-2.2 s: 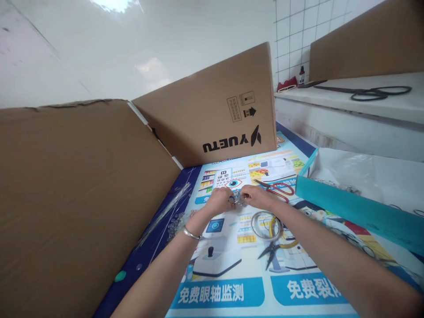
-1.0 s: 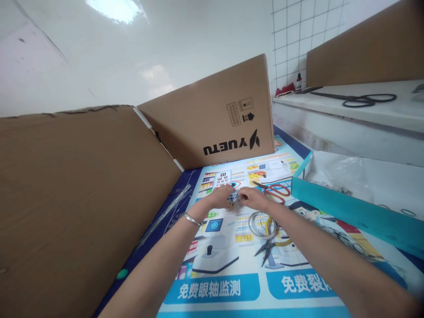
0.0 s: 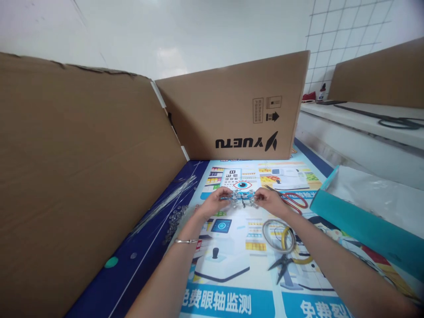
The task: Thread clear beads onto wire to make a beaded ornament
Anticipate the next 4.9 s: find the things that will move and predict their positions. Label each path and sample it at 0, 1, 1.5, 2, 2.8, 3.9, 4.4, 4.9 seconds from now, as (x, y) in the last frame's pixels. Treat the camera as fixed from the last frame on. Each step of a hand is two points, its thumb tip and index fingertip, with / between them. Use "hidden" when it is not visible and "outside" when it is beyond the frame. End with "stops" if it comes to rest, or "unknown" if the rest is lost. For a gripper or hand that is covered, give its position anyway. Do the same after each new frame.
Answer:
left hand: (231, 202)/(232, 193) (232, 196)/(229, 191) (233, 195)/(232, 191) (237, 194)/(235, 192) (226, 188)/(224, 187) (241, 206)/(244, 194) (242, 208)/(243, 198) (238, 211)/(240, 192)

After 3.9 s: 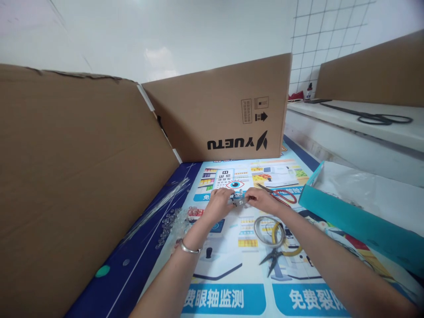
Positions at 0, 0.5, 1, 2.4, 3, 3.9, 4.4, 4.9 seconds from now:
clear bead and wire ornament: (238, 199) (239, 200) (234, 200) (234, 197) (231, 190) stops
left hand: (234, 205)/(236, 193) (234, 207)/(236, 197) (230, 210)/(232, 191) (223, 195)/(223, 197) (216, 188)/(217, 191) (218, 199)/(215, 196) (218, 199)/(214, 198) (219, 200)/(216, 200)

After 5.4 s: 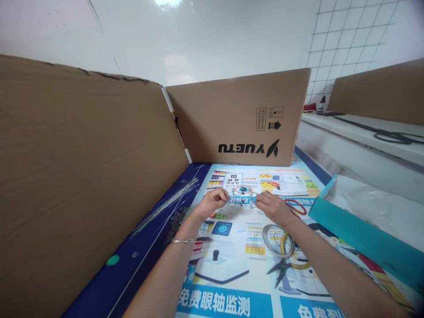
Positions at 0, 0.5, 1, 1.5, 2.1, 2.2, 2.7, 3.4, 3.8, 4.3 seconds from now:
clear bead and wire ornament: (242, 197) (242, 198) (238, 208) (242, 208) (239, 204) (239, 204) (240, 206) (239, 208) (242, 208) (243, 204)
left hand: (229, 203)/(226, 202) (228, 204)/(225, 201) (227, 206)/(224, 202) (228, 206)/(226, 203) (232, 208)/(231, 205) (232, 208)/(231, 206) (232, 208)/(232, 206) (233, 207)/(233, 208) (241, 211)/(239, 208) (242, 210)/(240, 208)
right hand: (260, 204)/(256, 207) (261, 204)/(255, 208) (258, 214)/(252, 207) (257, 206)/(257, 206) (251, 205)/(246, 205) (250, 206)/(247, 206) (249, 206)/(246, 209) (250, 208)/(247, 211) stops

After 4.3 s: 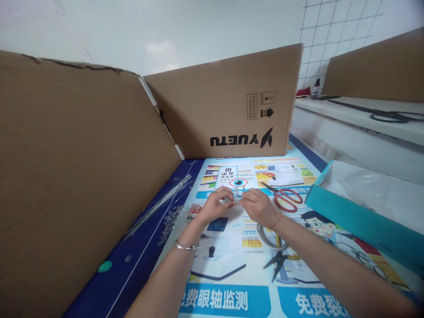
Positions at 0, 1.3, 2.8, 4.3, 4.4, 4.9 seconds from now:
clear bead and wire ornament: (237, 198) (238, 196) (238, 194) (237, 190) (235, 189) (232, 186)
left hand: (236, 204)/(234, 202) (233, 203)/(235, 201) (235, 202)/(237, 200) (229, 196)/(232, 195) (227, 195)/(229, 193) (225, 193)/(226, 191)
right hand: (244, 202)/(242, 206) (245, 199)/(242, 200) (247, 200)/(243, 203) (262, 181)/(257, 180) (269, 180)/(268, 183) (284, 188)/(284, 190)

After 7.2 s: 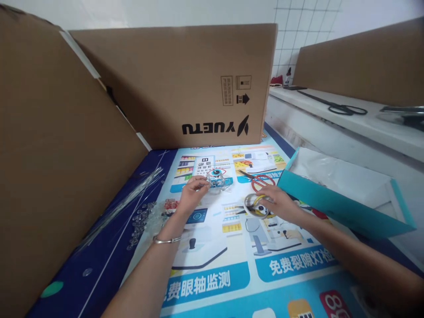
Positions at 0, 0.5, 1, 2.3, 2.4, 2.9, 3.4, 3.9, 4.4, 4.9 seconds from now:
clear bead and wire ornament: (217, 179) (216, 179) (217, 179) (217, 178) (216, 177) (214, 176) (211, 170) (216, 166) stops
coil of silver wire: (258, 206) (255, 205) hidden hidden (269, 192) stops
yellow-handled pliers: (257, 208) (254, 208) (250, 209) (256, 192) (247, 201) (226, 213) (221, 187) (224, 182) (225, 186) (224, 186)
left hand: (209, 186)/(209, 184) (208, 186)/(209, 184) (209, 186)/(209, 184) (209, 185)/(210, 185) (208, 184)/(210, 184) (208, 183)/(209, 181) (200, 175)/(201, 174) (206, 176)/(206, 175) (211, 181)/(213, 178) (212, 182)/(215, 178)
right hand: (261, 200)/(257, 195) (251, 205)/(247, 203) (252, 211)/(251, 207) (258, 174)/(256, 178) (246, 183)/(246, 187) (221, 218)/(217, 217) (215, 189)/(220, 197) (223, 184)/(229, 192) (222, 186)/(227, 195) (222, 187)/(226, 196)

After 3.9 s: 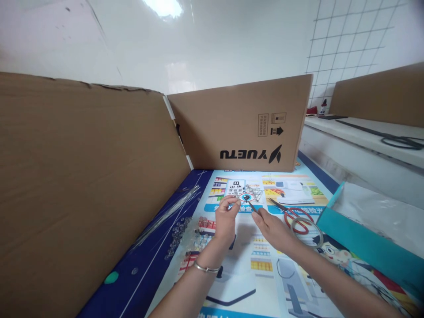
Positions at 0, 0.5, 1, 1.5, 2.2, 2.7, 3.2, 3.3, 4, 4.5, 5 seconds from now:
left hand: (239, 202)/(239, 201) (244, 208)/(246, 206) (245, 209)/(248, 206) stops

